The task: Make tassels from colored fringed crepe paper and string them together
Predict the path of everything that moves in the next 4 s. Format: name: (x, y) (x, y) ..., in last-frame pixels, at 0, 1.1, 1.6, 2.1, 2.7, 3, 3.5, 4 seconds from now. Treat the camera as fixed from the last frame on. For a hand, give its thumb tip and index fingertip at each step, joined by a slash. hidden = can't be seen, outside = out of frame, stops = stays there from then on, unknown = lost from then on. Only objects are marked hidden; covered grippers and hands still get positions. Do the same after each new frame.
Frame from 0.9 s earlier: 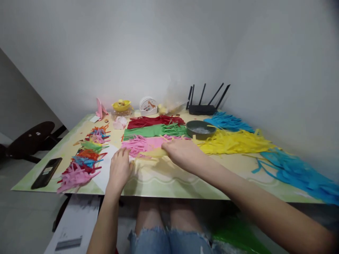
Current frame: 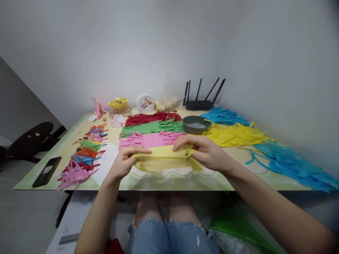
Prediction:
left hand: (139, 159)/(149, 152) (150, 158)/(144, 162) (143, 159)/(148, 158) (149, 158)/(144, 156) (149, 157)/(153, 156) (150, 158)/(152, 161) (154, 160)/(153, 161) (154, 160)/(157, 160)
right hand: (189, 153)/(175, 152) (176, 151)/(176, 152) (184, 153)/(178, 155) (179, 155)/(179, 154) (181, 155)/(175, 155) (182, 156)/(176, 159) (179, 157)/(177, 157) (179, 158)/(176, 159)

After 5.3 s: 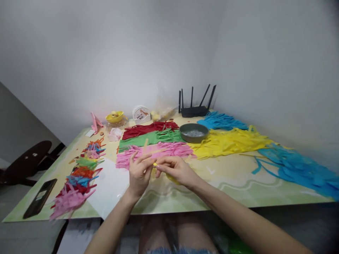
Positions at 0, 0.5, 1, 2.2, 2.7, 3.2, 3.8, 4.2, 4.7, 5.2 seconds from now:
yellow fringed crepe paper sheet: (156, 167) (157, 138) (151, 143) (151, 157) (154, 156) (155, 156) stops
left hand: (153, 164)/(157, 162) (153, 145)/(155, 146) (139, 143)/(142, 144) (154, 150)/(154, 152) (155, 150)/(155, 155) (156, 149)/(157, 154) (157, 152)/(158, 153) (156, 151)/(155, 152) stops
right hand: (156, 167)/(154, 171) (153, 145)/(151, 146) (183, 134)/(185, 132) (154, 150)/(152, 152) (157, 151)/(154, 151) stops

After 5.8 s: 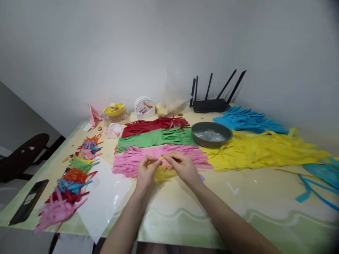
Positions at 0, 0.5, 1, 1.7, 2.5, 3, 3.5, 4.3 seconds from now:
yellow fringed crepe paper sheet: (162, 173) (165, 175) (26, 196) (51, 214) stops
green fringed crepe paper sheet: hidden hidden hidden hidden (154, 138) (149, 137) (147, 146) (142, 178)
left hand: (162, 162)/(159, 161) (165, 166)/(160, 163) (44, 206)/(51, 195) (70, 223)/(80, 211) (155, 146)/(156, 143) (144, 131)/(146, 131) unknown

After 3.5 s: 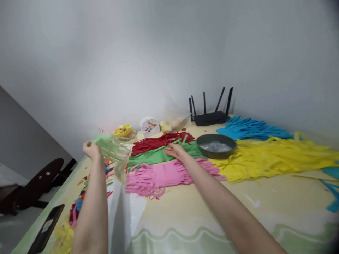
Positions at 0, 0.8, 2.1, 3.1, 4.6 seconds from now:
green fringed crepe paper sheet: (158, 161) (157, 190) (172, 173) (170, 172) (173, 170)
right hand: (162, 147)/(163, 146) (167, 192)/(156, 183) (202, 174)/(193, 181) (184, 173)/(173, 159) (183, 167)/(185, 170)

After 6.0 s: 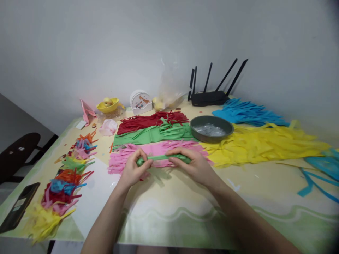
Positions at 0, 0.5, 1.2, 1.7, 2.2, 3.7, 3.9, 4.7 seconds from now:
green fringed crepe paper sheet: (159, 158) (160, 157) (158, 164) (158, 162) (174, 177) (153, 169) (155, 171) (152, 171)
left hand: (152, 160)/(147, 162) (152, 158)/(151, 157) (150, 167)/(154, 171) (152, 164)/(156, 164) (157, 166)/(162, 162) (146, 151)/(149, 152) (149, 153)/(152, 156) (154, 160)/(156, 160)
right hand: (170, 158)/(166, 156) (170, 156)/(167, 156) (173, 164)/(166, 165) (170, 168)/(160, 163) (162, 169)/(161, 170) (197, 128)/(200, 128) (198, 121)/(202, 123) (155, 159)/(156, 156)

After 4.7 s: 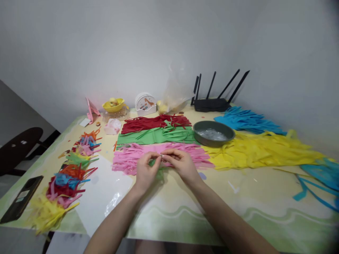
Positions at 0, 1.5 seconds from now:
green fringed crepe paper sheet: (158, 168) (164, 171)
right hand: (162, 157)/(162, 155) (171, 154)/(169, 155)

